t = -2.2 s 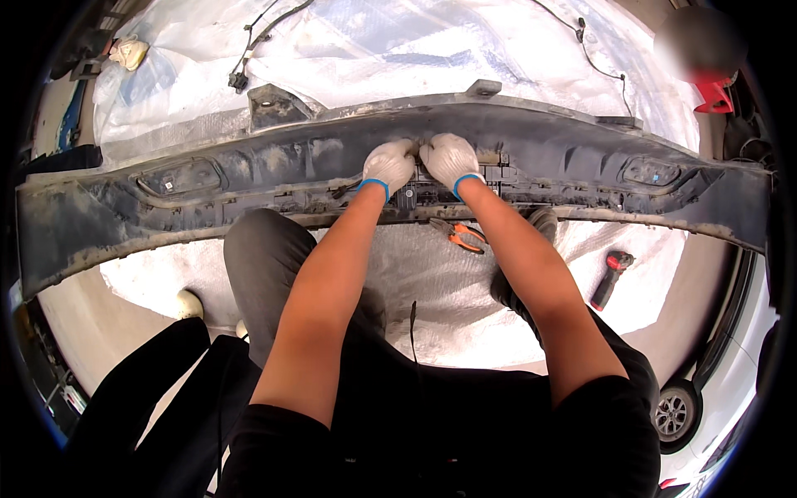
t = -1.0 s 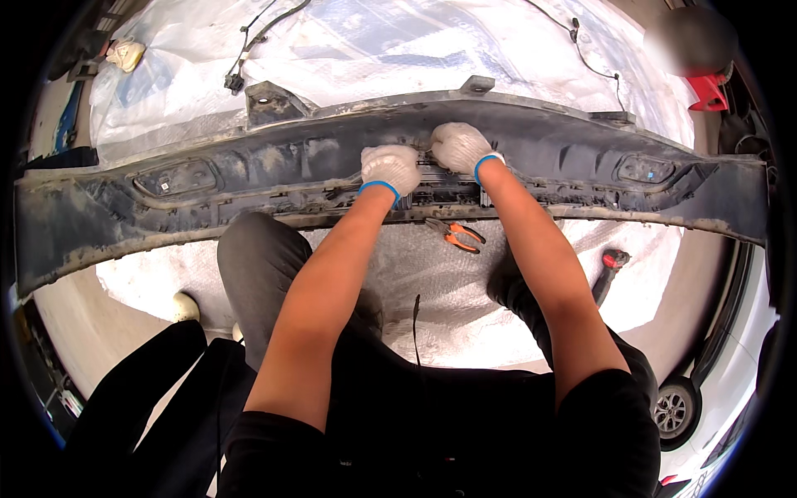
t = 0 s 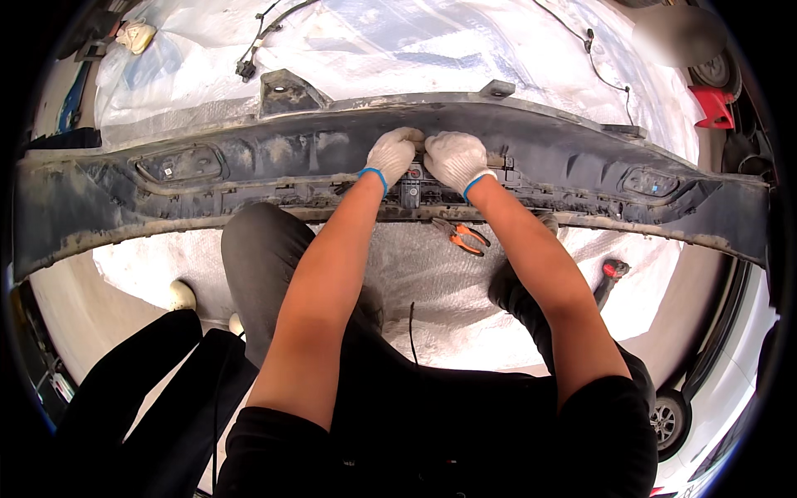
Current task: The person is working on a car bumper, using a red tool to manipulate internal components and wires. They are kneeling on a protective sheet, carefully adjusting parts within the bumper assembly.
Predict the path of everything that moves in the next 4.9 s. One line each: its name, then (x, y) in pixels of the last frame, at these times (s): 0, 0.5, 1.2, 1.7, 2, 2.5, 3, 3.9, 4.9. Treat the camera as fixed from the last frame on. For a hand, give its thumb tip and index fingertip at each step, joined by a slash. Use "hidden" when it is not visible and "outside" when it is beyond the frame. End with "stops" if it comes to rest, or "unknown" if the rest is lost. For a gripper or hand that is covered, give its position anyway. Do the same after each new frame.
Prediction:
left hand: (413, 147)/(421, 136) (413, 150)/(423, 137) (425, 157)/(422, 147) (423, 166)/(420, 151) (429, 154)/(421, 143) (418, 151)/(424, 147) (409, 151)/(410, 147) (425, 142)/(421, 145) (421, 146)/(424, 142)
right hand: (430, 154)/(437, 151) (435, 142)/(435, 156) (437, 159)/(437, 151) (433, 145)/(441, 145) (480, 175)/(486, 173) (556, 275)/(552, 280) (464, 255)/(460, 244) (444, 158)/(447, 153) (448, 158)/(439, 146)

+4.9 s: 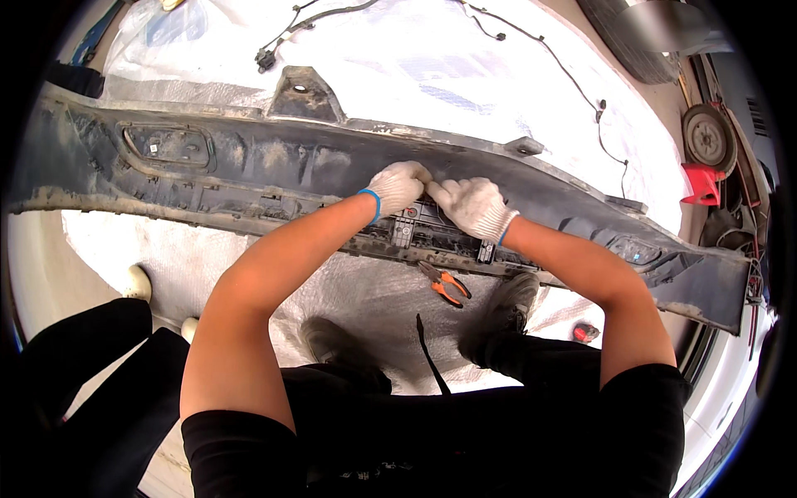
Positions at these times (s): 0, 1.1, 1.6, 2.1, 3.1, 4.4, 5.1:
left hand: (423, 185)/(426, 182) (413, 196)/(434, 176) (410, 199)/(430, 177) (417, 198)/(431, 177) (416, 193)/(428, 181) (432, 198)/(423, 184) (440, 195)/(430, 192)
right hand: (448, 203)/(441, 189) (440, 187)/(441, 197) (446, 204)/(441, 190) (435, 195)/(449, 193) (435, 187)/(444, 192) (441, 196)/(454, 195) (453, 195)/(464, 199)

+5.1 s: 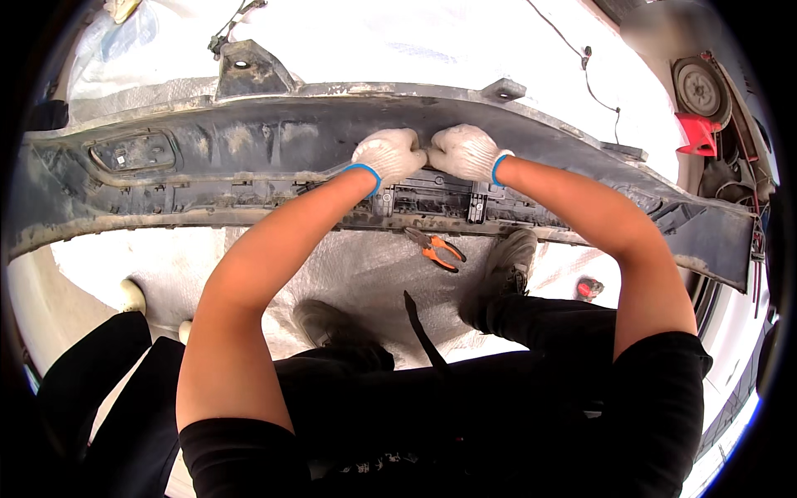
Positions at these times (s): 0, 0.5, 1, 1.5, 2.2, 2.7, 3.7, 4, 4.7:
orange-handled pliers: (435, 248) (435, 248) (435, 248) (435, 248) (428, 242) (422, 202) (408, 177) stops
left hand: (419, 155)/(409, 153) (408, 156)/(411, 145) (399, 155)/(405, 145) (399, 150)/(407, 147) (389, 159)/(384, 152) (387, 149)/(384, 147) (376, 152)/(375, 153) (371, 156)/(369, 155) (374, 161)/(367, 159)
right hand: (433, 153)/(446, 156) (422, 152)/(430, 156) (423, 152)/(424, 151) (425, 157)/(418, 165) (449, 263)/(445, 246) (433, 233)/(425, 232) (401, 197)/(402, 202) (407, 201)/(412, 214) (404, 200)/(408, 209)

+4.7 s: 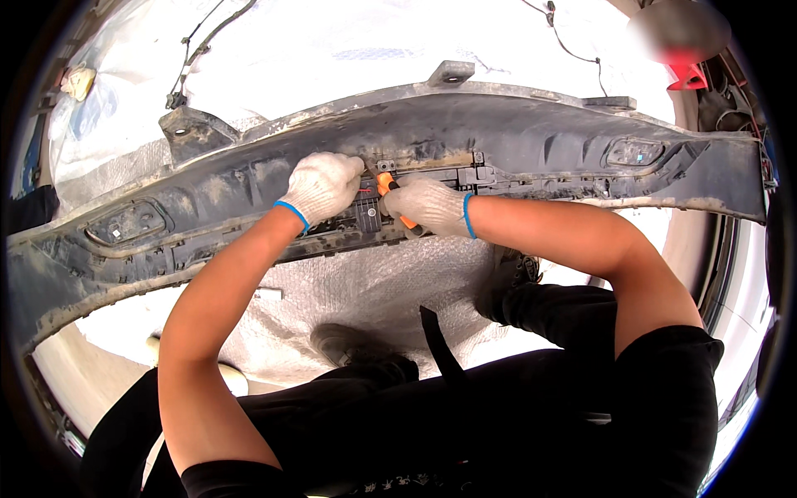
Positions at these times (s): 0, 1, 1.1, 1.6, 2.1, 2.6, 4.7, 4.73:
black plastic car bumper: (384, 169) (384, 169) (384, 169) (384, 169) (384, 169) (384, 169) (413, 151) (411, 156)
orange-handled pliers: (389, 187) (394, 182) (394, 188) (392, 185) (387, 229) (428, 271) (436, 273) (436, 273)
left hand: (353, 177)/(347, 176) (342, 173)/(336, 172) (351, 175)/(343, 177) (348, 176)/(354, 172) (325, 185)/(326, 186) (369, 165)/(368, 162) (368, 146)/(355, 155) (363, 151)/(351, 159)
right hand: (392, 209)/(398, 217) (403, 207)/(406, 211) (397, 209)/(401, 214) (396, 209)/(400, 214) (411, 242)/(408, 230) (453, 273)/(442, 260) (511, 235)/(508, 201) (509, 238)/(507, 205)

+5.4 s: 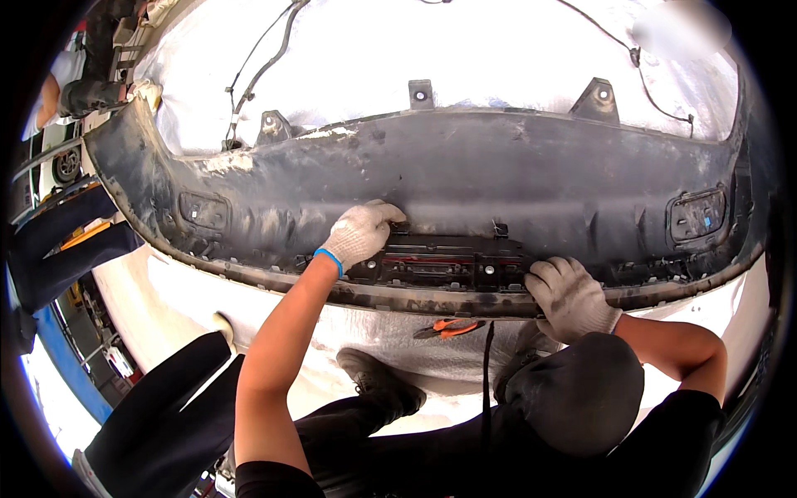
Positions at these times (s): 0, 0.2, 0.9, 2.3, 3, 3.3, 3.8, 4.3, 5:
black plastic car bumper: (426, 205) (426, 207) (425, 208) (410, 204) (409, 207) (410, 206) (434, 197) (425, 199) (436, 222)
left hand: (383, 223)/(397, 218) (382, 224)/(393, 219) (391, 237)/(388, 231) (368, 264)/(388, 240) (270, 277)/(275, 262) (323, 197)/(335, 180) (382, 217)/(393, 209) (373, 237)/(370, 222) (388, 223)/(391, 212)
right hand: (539, 319)/(530, 275) (537, 320)/(530, 274) (536, 307)/(528, 269) (549, 304)/(538, 269) (553, 301)/(538, 266) (548, 300)/(536, 267) (545, 296)/(536, 267) (539, 301)/(528, 266) (522, 310)/(521, 264)

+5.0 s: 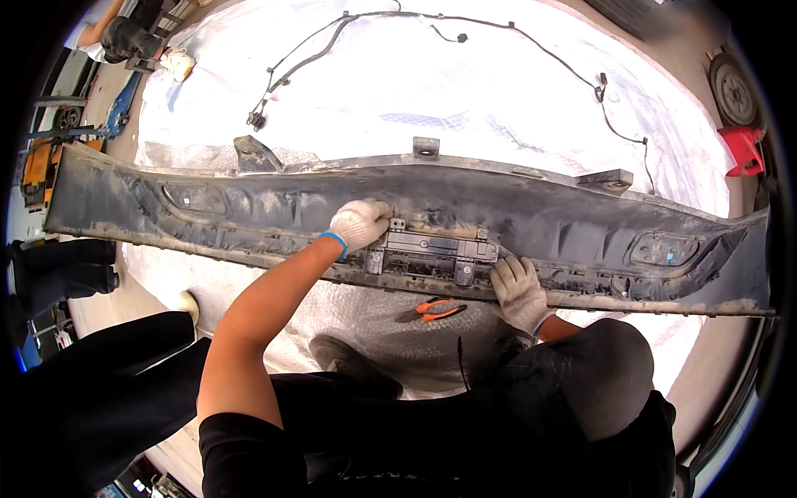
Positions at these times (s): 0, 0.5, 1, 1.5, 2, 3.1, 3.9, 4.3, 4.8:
black plastic car bumper: (426, 227) (417, 228) (410, 224) (406, 227) (406, 224) (413, 179) (406, 201) (419, 211) (419, 211)
left hand: (383, 223)/(386, 213) (384, 223)/(390, 215) (470, 237)/(470, 224) (474, 241)/(465, 231) (467, 235)/(458, 233) (326, 272)/(323, 234) (307, 267)/(302, 246) (289, 303)/(274, 283) (294, 330)/(291, 321)

